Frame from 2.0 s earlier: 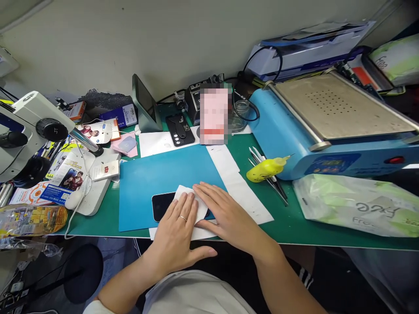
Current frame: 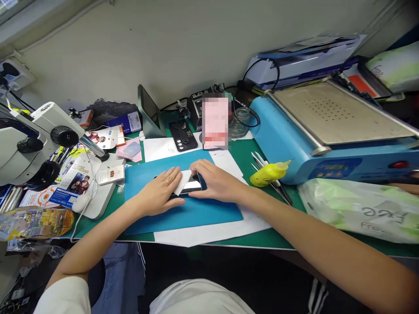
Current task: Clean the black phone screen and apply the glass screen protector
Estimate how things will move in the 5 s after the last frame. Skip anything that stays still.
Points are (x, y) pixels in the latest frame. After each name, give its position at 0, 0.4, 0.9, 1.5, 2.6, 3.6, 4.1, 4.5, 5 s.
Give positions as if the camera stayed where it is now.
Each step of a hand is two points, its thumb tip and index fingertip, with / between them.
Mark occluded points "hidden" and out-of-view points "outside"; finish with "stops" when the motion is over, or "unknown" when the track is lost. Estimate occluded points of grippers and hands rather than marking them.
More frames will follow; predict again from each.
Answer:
black smartphone: (186, 184) (179, 184) (181, 186) (182, 185) (179, 184) (188, 184) (181, 181) (180, 185) (165, 188)
white cleaning wipe: (182, 181) (169, 178) (181, 182) (181, 179) (178, 174) (183, 182) (165, 167) (168, 174) (155, 181)
left hand: (185, 202)/(183, 174) (166, 180)/(168, 181) (179, 183)/(176, 186) (180, 181)/(177, 184) (178, 178)/(175, 181) (182, 184)/(177, 186) (174, 179)/(164, 182) (176, 179)/(166, 188) (159, 175)/(150, 180)
right hand: (188, 192)/(190, 178) (188, 190)/(183, 169) (189, 184)/(184, 172) (189, 183)/(184, 171) (188, 184)/(184, 170) (194, 175)/(187, 169) (193, 174)/(188, 170) (193, 177)/(189, 171) (163, 184)/(160, 183)

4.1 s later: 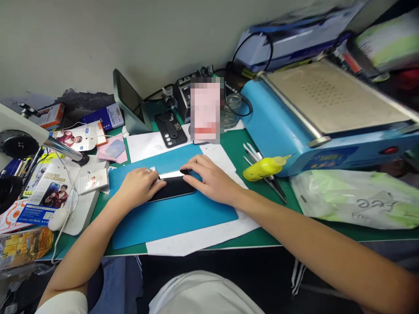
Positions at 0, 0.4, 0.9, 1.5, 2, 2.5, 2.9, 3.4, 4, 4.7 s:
black smartphone: (172, 186) (170, 190) (153, 195) (158, 196) (165, 190) (166, 194) (163, 198) (170, 194) (173, 191) (173, 191)
white cleaning wipe: (153, 171) (157, 178) (144, 187) (139, 190) (141, 194) (143, 199) (144, 201) (144, 199) (145, 196) (139, 185)
glass screen protector: hidden hidden hidden hidden hidden hidden hidden hidden (172, 185) (167, 163)
left hand: (164, 184)/(153, 187) (166, 184)/(156, 193) (147, 179)/(138, 186) (134, 198)/(136, 192) (141, 197)/(136, 194) (143, 198)/(140, 196) (145, 196)/(141, 197) (154, 208)/(150, 185) (153, 204)/(151, 185) (142, 177)/(135, 181)
right hand: (184, 178)/(178, 173) (184, 181)/(179, 173) (152, 191)/(149, 189) (142, 189)/(144, 192) (130, 197)/(144, 188) (132, 208)/(146, 190) (135, 209)/(147, 191) (152, 190)/(159, 176) (173, 200)/(168, 169) (179, 169)/(175, 163)

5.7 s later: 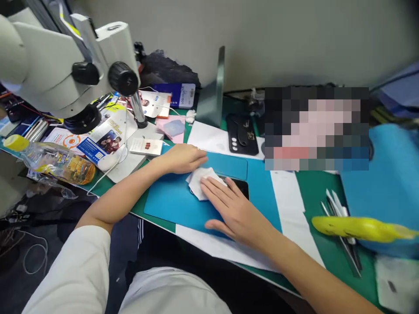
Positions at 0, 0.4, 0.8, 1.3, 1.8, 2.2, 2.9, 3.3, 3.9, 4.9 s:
black smartphone: (232, 188) (232, 188) (232, 188) (215, 180) (230, 182) (220, 180) (222, 181) (213, 184) (225, 183) (225, 183)
white cleaning wipe: (203, 182) (190, 187) (205, 180) (236, 186) (213, 173) (243, 192) (236, 193) (225, 185) (219, 182) (238, 185)
left hand: (208, 161)/(198, 167) (215, 160)/(205, 168) (213, 153)/(201, 161) (216, 164)/(212, 159) (195, 197)/(203, 161) (196, 195)/(205, 165) (199, 189)/(212, 168) (199, 199)/(212, 173) (200, 175)/(209, 151) (190, 157)/(199, 141)
right hand: (200, 224)/(199, 186) (185, 219)/(187, 181) (185, 215)/(200, 178) (211, 220)/(230, 186) (192, 217)/(205, 173) (217, 235)/(230, 193) (221, 218)/(223, 189) (201, 218)/(211, 174) (193, 212)/(201, 171) (212, 217)/(213, 175)

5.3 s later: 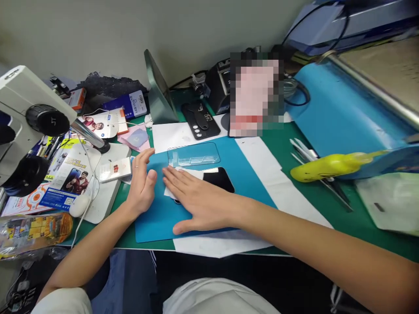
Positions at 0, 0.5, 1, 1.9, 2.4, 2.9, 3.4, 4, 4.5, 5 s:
white cleaning wipe: (183, 183) (208, 175) (197, 182) (208, 183) (177, 183) (188, 181) (210, 180) (193, 179) (220, 187) (226, 174)
left hand: (152, 173)/(155, 151) (153, 171)/(156, 150) (150, 167)/(158, 153) (152, 168)/(163, 164) (147, 165)/(159, 162) (152, 167)/(164, 165) (157, 169)/(165, 160) (149, 163)/(158, 155) (153, 166)/(163, 160) (152, 165)/(163, 159)
right hand: (171, 234)/(161, 180) (196, 217)/(185, 168) (184, 233)/(171, 181) (191, 227)/(182, 179) (161, 233)/(156, 179) (175, 222)/(170, 175) (201, 225)/(192, 174) (179, 217)/(168, 173) (202, 237)/(192, 182) (212, 208)/(203, 169)

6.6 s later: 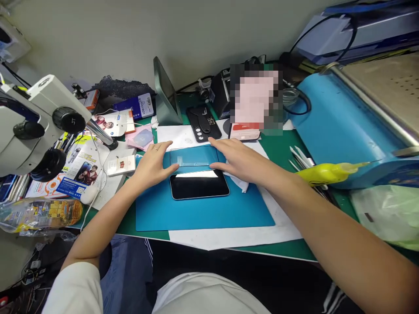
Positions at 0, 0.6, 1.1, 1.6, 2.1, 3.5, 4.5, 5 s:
glass screen protector: (194, 157) (192, 157) (184, 157) (193, 159) (200, 162) (207, 187) stops
left hand: (177, 165)/(173, 143) (184, 170)/(172, 142) (171, 157)/(163, 145) (182, 175)/(169, 138) (185, 179)/(181, 147) (190, 204)/(184, 176) (188, 202)/(182, 177) (188, 201)/(182, 177)
right hand: (207, 163)/(205, 138) (205, 167)/(203, 139) (203, 162)/(195, 146) (217, 143)/(202, 147) (222, 141)/(204, 151) (223, 196)/(213, 166) stops

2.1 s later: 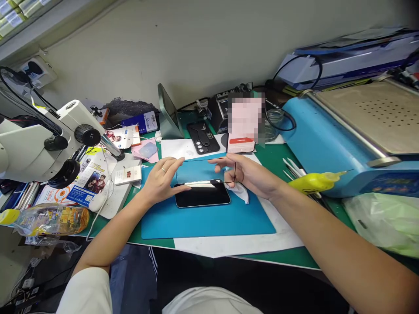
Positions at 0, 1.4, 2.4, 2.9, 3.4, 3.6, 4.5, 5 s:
glass screen protector: (204, 172) (213, 198) stops
left hand: (190, 188)/(186, 158) (195, 213)/(189, 185) (194, 210)/(188, 186) stops
right hand: (223, 153)/(208, 162) (227, 204)/(216, 176) (228, 205)/(215, 176) stops

